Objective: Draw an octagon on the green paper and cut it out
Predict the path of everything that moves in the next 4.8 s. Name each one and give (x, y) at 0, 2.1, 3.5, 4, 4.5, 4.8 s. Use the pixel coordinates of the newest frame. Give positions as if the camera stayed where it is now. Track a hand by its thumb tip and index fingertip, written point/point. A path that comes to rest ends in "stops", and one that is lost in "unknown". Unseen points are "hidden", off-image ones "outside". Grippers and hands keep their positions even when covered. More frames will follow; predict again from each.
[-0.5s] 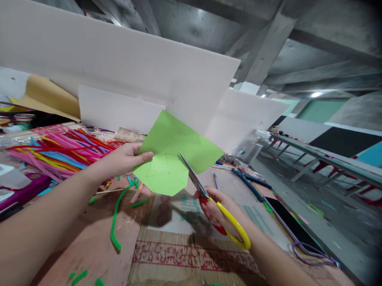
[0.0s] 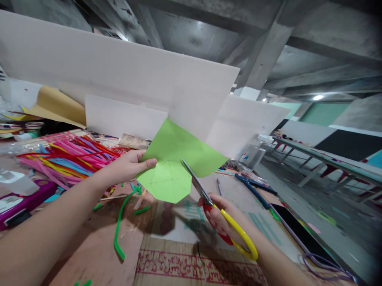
green paper sheet: (178, 161) (195, 177) (192, 162) stops
scissors with yellow and red handles: (213, 207) (243, 181) (210, 205) stops
left hand: (158, 161)/(159, 163) (176, 181)/(176, 177) (172, 166)/(171, 167) (175, 172)/(176, 167) stops
right hand: (209, 208)/(199, 208) (218, 184)/(228, 176) (209, 207)/(197, 203) stops

